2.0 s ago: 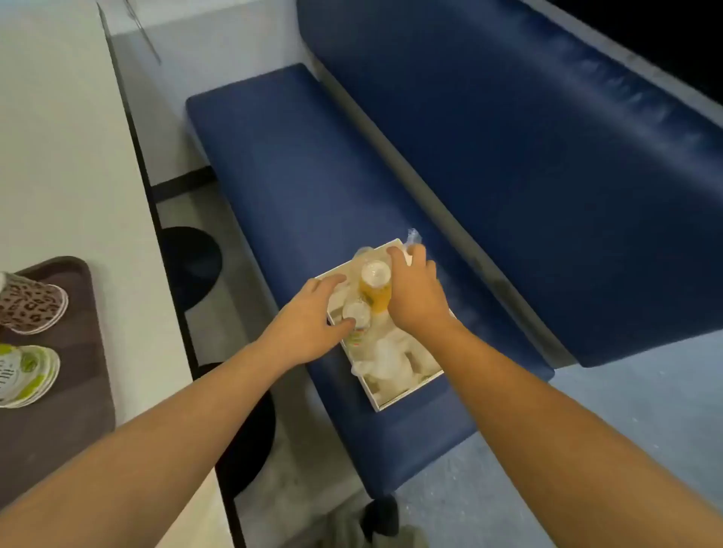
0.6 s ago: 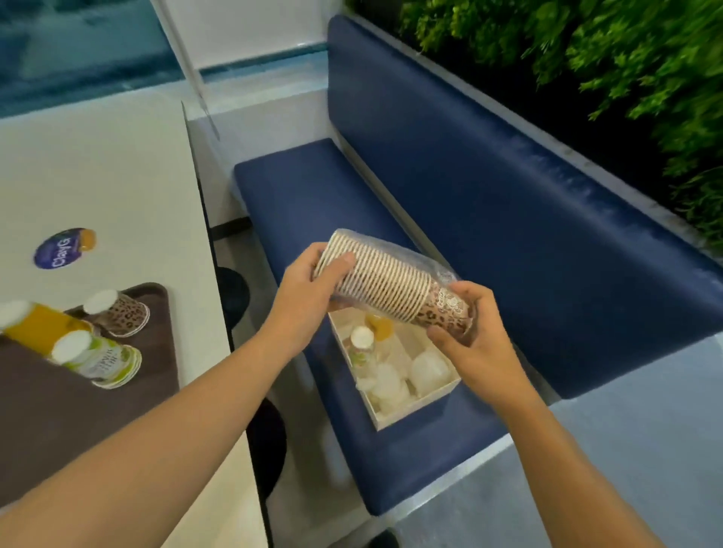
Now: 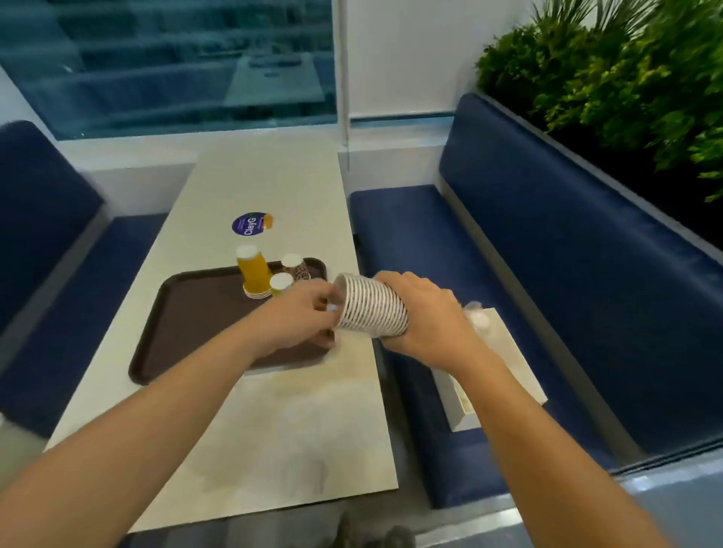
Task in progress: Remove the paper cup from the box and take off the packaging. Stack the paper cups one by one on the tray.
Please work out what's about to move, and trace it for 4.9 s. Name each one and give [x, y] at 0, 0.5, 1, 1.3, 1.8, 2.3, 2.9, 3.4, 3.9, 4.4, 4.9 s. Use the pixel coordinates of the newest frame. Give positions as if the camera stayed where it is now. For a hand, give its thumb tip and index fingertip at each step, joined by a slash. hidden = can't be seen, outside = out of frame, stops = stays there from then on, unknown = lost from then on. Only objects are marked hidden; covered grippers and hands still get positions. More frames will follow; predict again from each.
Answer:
stack of leopard-print cups in plastic sleeve: [378, 307] [298, 322] [259, 324] [259, 295] [251, 290] [237, 289] [259, 289] [317, 279] [285, 317] [181, 332] [175, 300]
leopard-print paper cup: hidden hidden hidden hidden hidden hidden hidden hidden hidden [217, 245] [259, 202]
left hand: [348, 313]/[356, 297] [181, 261]/[168, 239] [260, 274]/[243, 239] [257, 230]/[253, 226] [259, 234]/[256, 219] [237, 226]/[241, 212] [254, 223]/[249, 211] [340, 254]/[277, 198] [306, 286]/[262, 242] [212, 310]/[189, 251] [199, 274]/[184, 228]
right hand: [372, 340]/[372, 285] [310, 352]/[310, 313] [238, 356]/[264, 280] [244, 340]/[256, 287] [238, 339]/[240, 303] [226, 339]/[228, 301] [239, 337]/[249, 303] [296, 329]/[299, 290] [312, 240]/[298, 240] [237, 237]/[229, 243] [264, 227]/[258, 185]

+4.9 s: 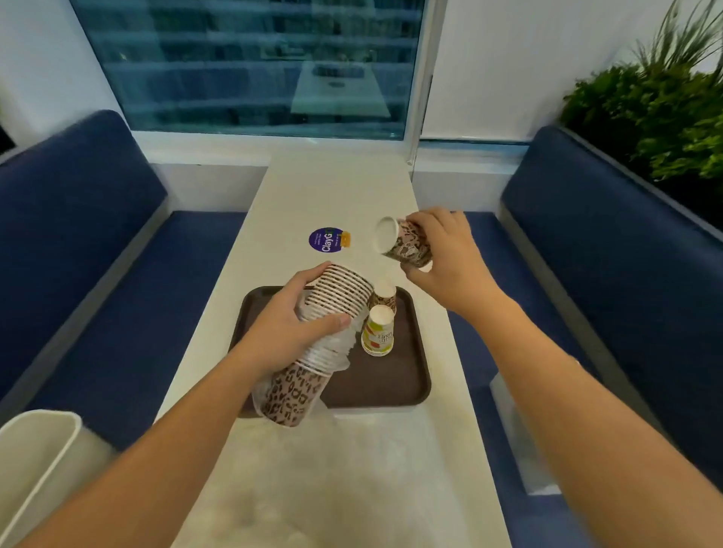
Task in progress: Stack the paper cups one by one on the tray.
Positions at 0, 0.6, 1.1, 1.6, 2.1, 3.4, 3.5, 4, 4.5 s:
stack of leopard-print cups in plastic sleeve: [317, 342] [321, 319] [327, 314] [320, 316] [312, 316] [327, 321] stops
leopard-print paper cup: [404, 241] [384, 296] hidden hidden hidden hidden hidden hidden hidden
leopard-print paper cup: hidden hidden hidden [360, 263] [387, 281] [386, 286] [386, 286] hidden hidden
leopard-print paper cup: hidden hidden hidden hidden hidden [362, 266] [371, 255] [387, 296] hidden
left hand: [346, 317]/[330, 262] [340, 292]/[327, 265] [352, 293]/[339, 259] [347, 293]/[338, 255] [333, 290]/[317, 260] [351, 302]/[341, 262] [349, 298]/[338, 260] [350, 294]/[332, 265] [356, 296]/[340, 262]
right hand: [404, 268]/[406, 223] [377, 308]/[387, 285] [356, 265]/[350, 271] [366, 281]/[343, 240] [378, 292]/[392, 265] [379, 284]/[354, 247] [384, 273]/[374, 233] [376, 310]/[392, 285] [364, 265]/[356, 272]

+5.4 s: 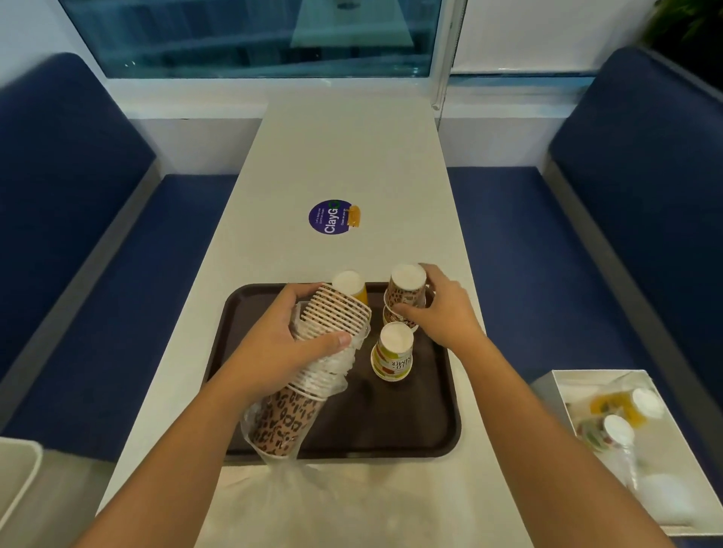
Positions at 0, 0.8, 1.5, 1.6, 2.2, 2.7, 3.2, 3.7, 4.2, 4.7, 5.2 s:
stack of leopard-print cups in plastic sleeve: [308, 369] [308, 385] [320, 369] [319, 365] [317, 366] [310, 384] [313, 373] [315, 365] [307, 378] [303, 384] [314, 365]
leopard-print paper cup: [406, 289] [403, 297] [400, 308] [400, 308] hidden hidden hidden hidden hidden hidden hidden
leopard-print paper cup: hidden hidden [381, 262] [406, 247] [398, 308] [398, 308] [398, 308] hidden hidden hidden hidden
leopard-print paper cup: hidden hidden hidden hidden hidden [362, 285] [406, 262] [400, 297] hidden hidden hidden
leopard-print paper cup: hidden hidden hidden hidden hidden hidden hidden hidden hidden [357, 287] [409, 284]
left hand: [348, 335]/[325, 285] [352, 348]/[325, 289] [362, 331]/[341, 276] [361, 330]/[340, 275] [357, 329]/[330, 282] [358, 345]/[332, 289] [354, 332]/[331, 278] [355, 328]/[326, 287] [351, 338]/[323, 292] [349, 343]/[322, 294] [352, 328]/[328, 287]
right hand: [393, 307]/[413, 266] [356, 303]/[342, 314] [385, 287]/[376, 231] [391, 274]/[404, 220] [404, 280]/[408, 248] [387, 267]/[372, 268] [390, 285]/[411, 236] [385, 313]/[410, 270] [350, 296]/[342, 305] [379, 314]/[337, 265] [398, 302]/[417, 263]

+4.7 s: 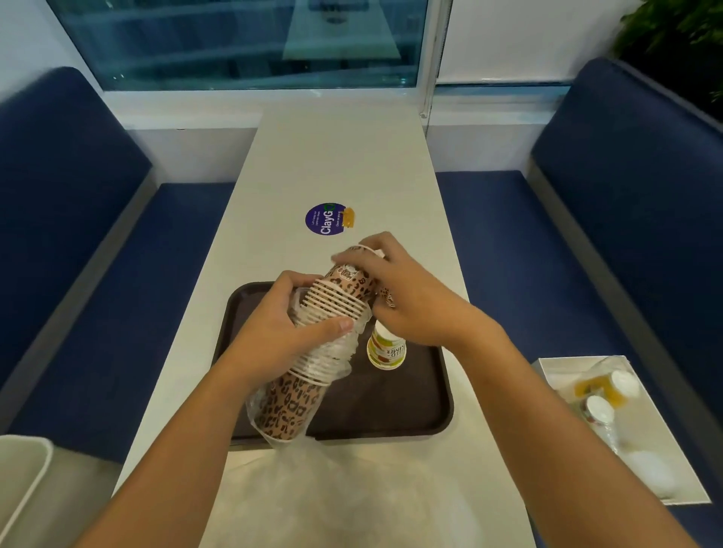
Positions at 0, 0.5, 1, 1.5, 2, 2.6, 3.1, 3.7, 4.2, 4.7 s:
stack of leopard-print cups in plastic sleeve: [308, 360] [318, 346] [321, 350] [314, 368] [319, 369] [325, 347] [317, 352] [309, 373] [309, 358] [320, 353]
leopard-print paper cup: [355, 275] [402, 276] [394, 287] hidden hidden hidden hidden hidden hidden hidden
leopard-print paper cup: hidden hidden hidden [340, 285] [368, 277] [394, 289] [393, 292] [391, 298] [391, 298] hidden
leopard-print paper cup: hidden hidden hidden hidden hidden hidden [342, 284] [354, 276] [399, 244] [393, 288]
left hand: [349, 322]/[324, 281] [351, 311]/[328, 276] [357, 315]/[332, 281] [355, 324]/[325, 286] [365, 332]/[339, 288] [360, 312]/[332, 280] [357, 314]/[331, 277] [348, 326]/[327, 285] [342, 319]/[327, 279] [351, 320]/[323, 287]
right hand: [375, 299]/[336, 254] [392, 292]/[409, 256] [401, 286]/[415, 245] [360, 279]/[353, 294] [383, 300]/[361, 249] [382, 304]/[401, 271] [362, 281]/[352, 295] [380, 268]/[368, 243] [384, 264]/[407, 221] [382, 303]/[402, 270]

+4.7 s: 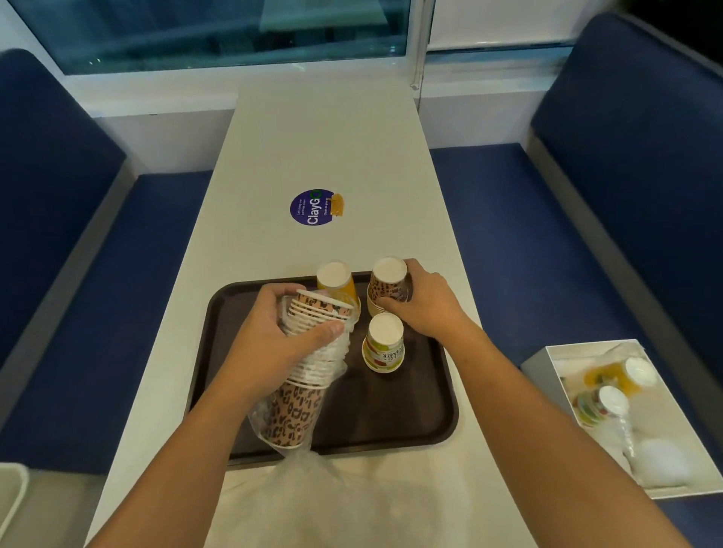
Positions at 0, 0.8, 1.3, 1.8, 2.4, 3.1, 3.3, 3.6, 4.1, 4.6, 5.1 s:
stack of leopard-print cups in plastic sleeve: [305, 369] [299, 391] [302, 390] [311, 367] [320, 360] [328, 355] [327, 359] [317, 368] [290, 393] [279, 395] [287, 366]
leopard-print paper cup: hidden [321, 311] [350, 283] [391, 274] [389, 288] stops
leopard-print paper cup: hidden hidden hidden hidden hidden hidden hidden hidden hidden [303, 310] [333, 292]
left hand: [339, 331]/[307, 291] [349, 348]/[315, 298] [351, 339]/[324, 294] [345, 324]/[318, 289] [358, 306]/[321, 282] [333, 297]/[297, 276] [356, 323]/[291, 255] [331, 326]/[280, 269] [324, 353]/[271, 300] [319, 366]/[270, 301] [323, 345]/[293, 274]
right hand: [376, 302]/[396, 262] [337, 308]/[328, 315] [371, 315]/[329, 259] [378, 290]/[399, 253] [333, 327]/[354, 269] [361, 318]/[354, 301] [355, 315]/[357, 314] [347, 325]/[356, 299] [358, 355]/[339, 349] [332, 294]/[322, 316] [354, 326]/[309, 275]

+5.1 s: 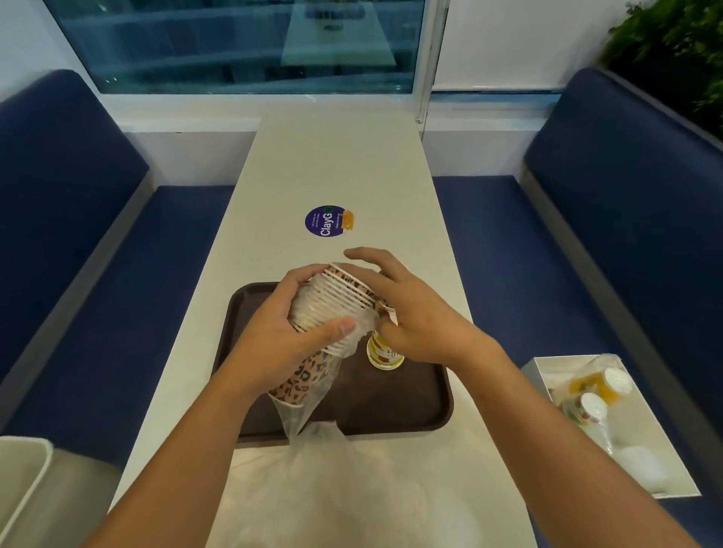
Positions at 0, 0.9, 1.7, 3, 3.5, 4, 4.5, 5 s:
stack of leopard-print cups in plastic sleeve: [317, 336] [318, 319] [313, 337] [318, 334] [312, 349] [311, 354] [314, 354] [318, 338]
leopard-print paper cup: [355, 281] [405, 244] [396, 276] hidden hidden hidden hidden hidden
leopard-print paper cup: hidden hidden hidden hidden hidden [367, 285] [374, 266] [395, 256]
left hand: [348, 319]/[325, 263] [347, 304]/[329, 252] [349, 322]/[322, 270] [348, 322]/[319, 276] [353, 337]/[320, 283] [350, 334]/[323, 269] [348, 332]/[312, 298] [342, 326]/[310, 287]
right hand: [369, 313]/[335, 267] [390, 259]/[416, 224] [354, 285]/[347, 300] [387, 286]/[415, 247] [353, 291]/[347, 300] [389, 270]/[360, 262] [379, 292]/[383, 238] [382, 272]/[406, 251]

